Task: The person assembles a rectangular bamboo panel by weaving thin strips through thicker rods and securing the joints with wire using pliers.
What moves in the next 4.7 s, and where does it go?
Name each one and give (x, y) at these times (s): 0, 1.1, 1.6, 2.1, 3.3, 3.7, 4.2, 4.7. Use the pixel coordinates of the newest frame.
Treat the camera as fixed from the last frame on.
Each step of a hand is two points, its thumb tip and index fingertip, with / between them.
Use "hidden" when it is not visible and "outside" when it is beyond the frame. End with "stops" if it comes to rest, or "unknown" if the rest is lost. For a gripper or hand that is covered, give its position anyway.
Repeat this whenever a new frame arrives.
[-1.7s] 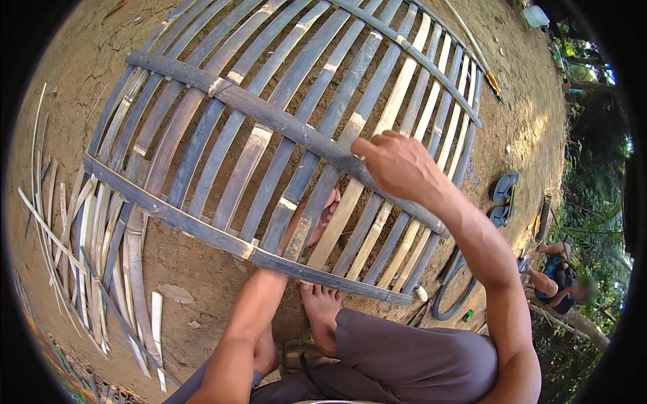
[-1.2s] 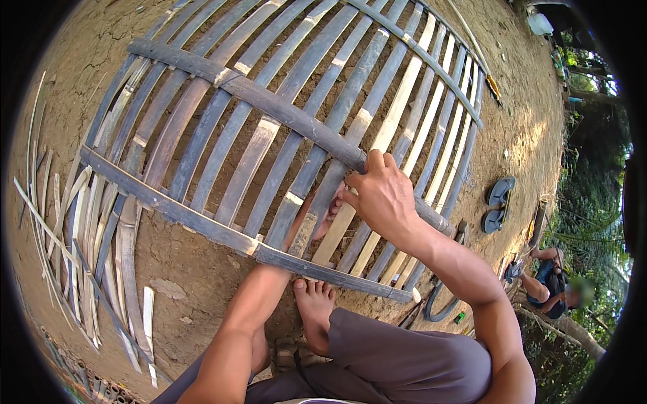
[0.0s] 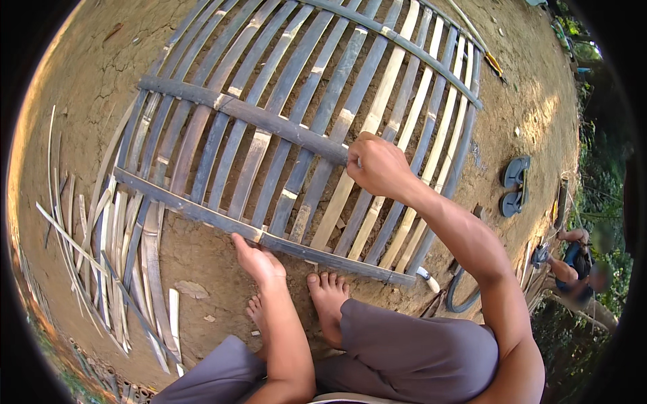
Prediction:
thin piece of tie wire: (348, 162) (418, 132) (385, 176) (334, 204) (342, 152) (339, 146) (343, 156) (343, 150)
left hand: (232, 235)/(234, 224) (344, 180)/(343, 171) (338, 160)/(335, 156) (335, 156)/(330, 162) (341, 162)/(338, 163) (342, 156)/(336, 158) (342, 162)/(336, 169) (336, 145)/(334, 141)
right hand: (355, 165)/(358, 166) (476, 156)/(473, 151) (441, 201)/(434, 199) (333, 284)/(337, 276) (351, 147)/(348, 148) (345, 141)/(343, 140) (354, 151)/(353, 151) (347, 165)/(349, 165)

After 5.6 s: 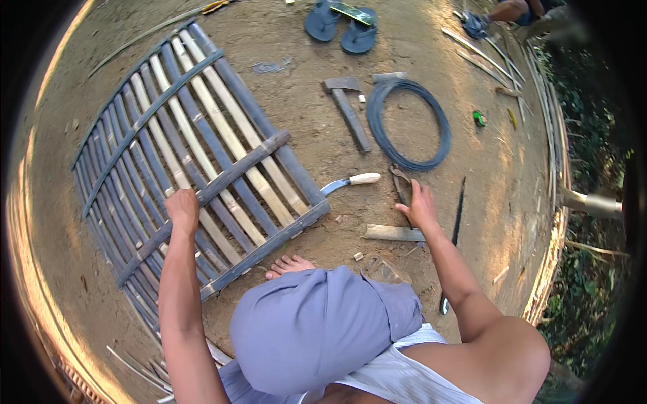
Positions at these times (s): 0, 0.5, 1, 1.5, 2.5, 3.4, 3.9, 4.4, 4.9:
dark metal pliers: (402, 186) (393, 186) (192, 189) (189, 193) (191, 188) (199, 182) (267, 175) (291, 175) (291, 175)
thin piece of tie wire: (192, 190) (166, 212) (173, 196) (172, 198) (175, 198) (178, 204) (122, 262) (171, 345) (185, 334)
left hand: (188, 197)/(189, 202) (158, 207)/(155, 210) (157, 193)/(156, 192) (149, 190)/(155, 188) (149, 188)/(154, 187) (157, 200)/(162, 200) (124, 269)/(130, 269) (172, 358)/(178, 350) (191, 344)/(196, 339)
right hand: (403, 204)/(415, 181) (394, 201)/(401, 200) (214, 158)/(216, 152) (208, 158)/(212, 155) (207, 155)/(209, 151) (215, 152)/(212, 149) (299, 174)/(310, 166) (126, 254)/(104, 234) (179, 323)/(161, 312)

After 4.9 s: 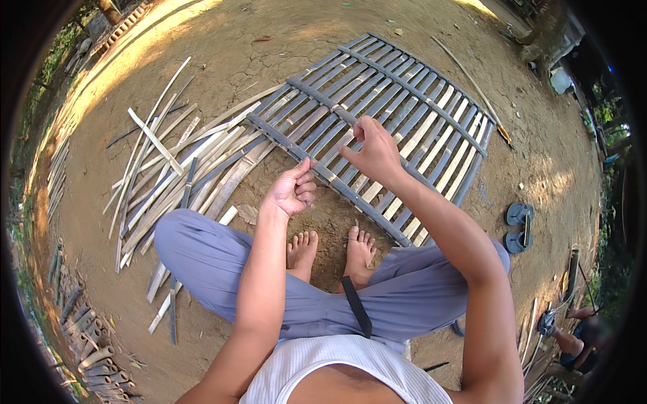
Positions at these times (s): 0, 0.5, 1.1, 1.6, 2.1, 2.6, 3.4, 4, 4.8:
thin piece of tie wire: (326, 154) (333, 184) (340, 210) (349, 210) (355, 212) (358, 203) (357, 206) (356, 207) (359, 199)
left hand: (303, 158)/(310, 164) (318, 196)/(322, 199) (321, 243)/(321, 247) (340, 227)/(343, 231) (346, 221)/(348, 227) (340, 215)/(347, 212) (352, 207)/(351, 205) (354, 201)/(353, 200) (356, 202)/(355, 201)
right hand: (349, 150)/(359, 134) (349, 168)/(353, 170) (363, 189)/(365, 179) (374, 188)/(375, 181) (367, 194)/(370, 192) (370, 185)/(372, 187) (360, 201)/(360, 200) (354, 208)/(351, 205) (557, 268)/(563, 199)

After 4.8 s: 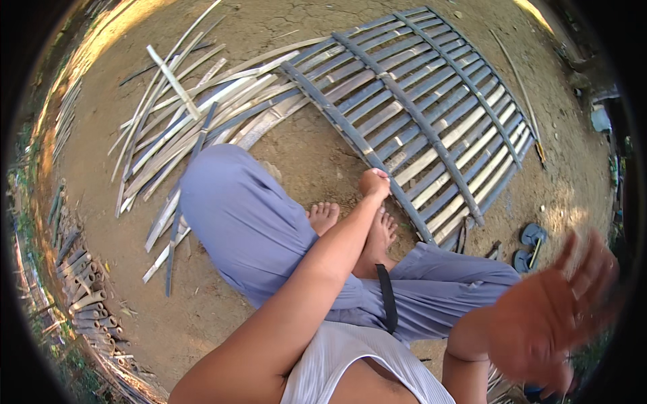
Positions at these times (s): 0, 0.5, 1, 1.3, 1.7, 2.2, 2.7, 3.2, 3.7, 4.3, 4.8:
dark metal pliers: (462, 236) (462, 236) (462, 236) (462, 236) (462, 236) (462, 236) (461, 229) (461, 224) (458, 205) (451, 169) (403, 162)
thin piece of tie wire: (388, 176) (391, 173) (388, 177) (388, 179) (388, 183) (386, 185) (377, 175) (380, 170) (401, 185) (388, 171) (391, 173)
left hand: (384, 179)/(384, 177) (390, 180)/(388, 178) (388, 179)/(385, 180) (387, 182)/(383, 187) (384, 185)/(380, 192) (383, 179)/(379, 183) (371, 168)/(367, 170) (379, 179)/(379, 175) (389, 184)/(386, 183) (385, 172)/(382, 167) (382, 168)/(388, 166)

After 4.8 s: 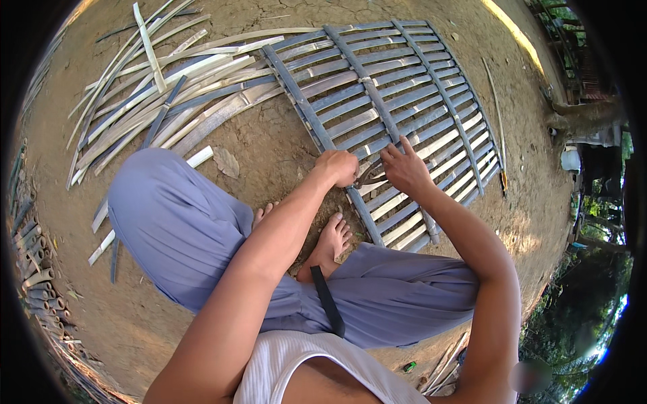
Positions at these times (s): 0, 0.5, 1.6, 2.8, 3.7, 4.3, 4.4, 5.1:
dark metal pliers: (372, 176) (368, 177) (380, 184) (429, 170) hidden hidden hidden hidden
thin piece of tie wire: (355, 183) (356, 186) (353, 183) (348, 173) (452, 143) (469, 85) (449, 76) (319, 108)
left hand: (347, 176)/(353, 175) (349, 177)/(354, 176) (350, 176)/(348, 175) (347, 175)/(345, 170) (444, 139)/(444, 139) (450, 69)/(453, 79) (429, 62)/(433, 71) (277, 125)/(280, 124)
right hand: (391, 171)/(393, 169) (390, 173)/(394, 174) (393, 176)/(392, 175) (422, 172)/(427, 173) (490, 258)/(493, 249) (511, 84)/(483, 63) (492, 79)/(466, 61) (357, 97)/(359, 89)

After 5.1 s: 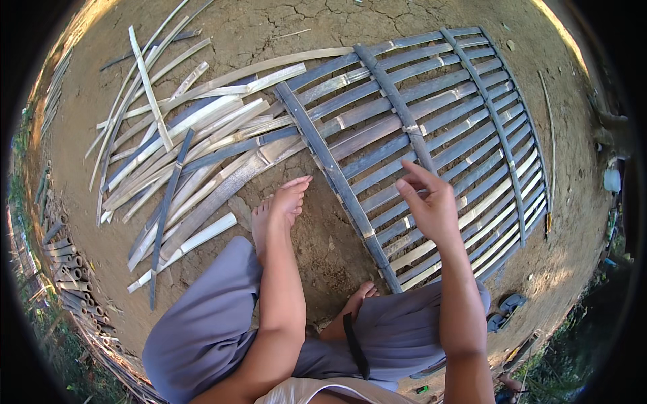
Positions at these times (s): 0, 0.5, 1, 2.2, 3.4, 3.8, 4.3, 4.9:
thin piece of tie wire: (354, 177) (339, 174) (342, 175) (340, 173) (349, 168) (344, 164) (342, 171) (341, 170)
left hand: (306, 183)/(311, 178) (329, 178)/(332, 177) (328, 180)/(333, 182) (338, 167)/(345, 175) (339, 170)/(344, 170) (338, 165)/(338, 167) (336, 175)/(337, 176) (336, 177)/(336, 178)
right hand: (400, 186)/(403, 166) (357, 168)/(362, 161) (355, 162)/(357, 162) (342, 178)/(343, 175) (355, 166)/(353, 164) (349, 161)/(350, 157) stops

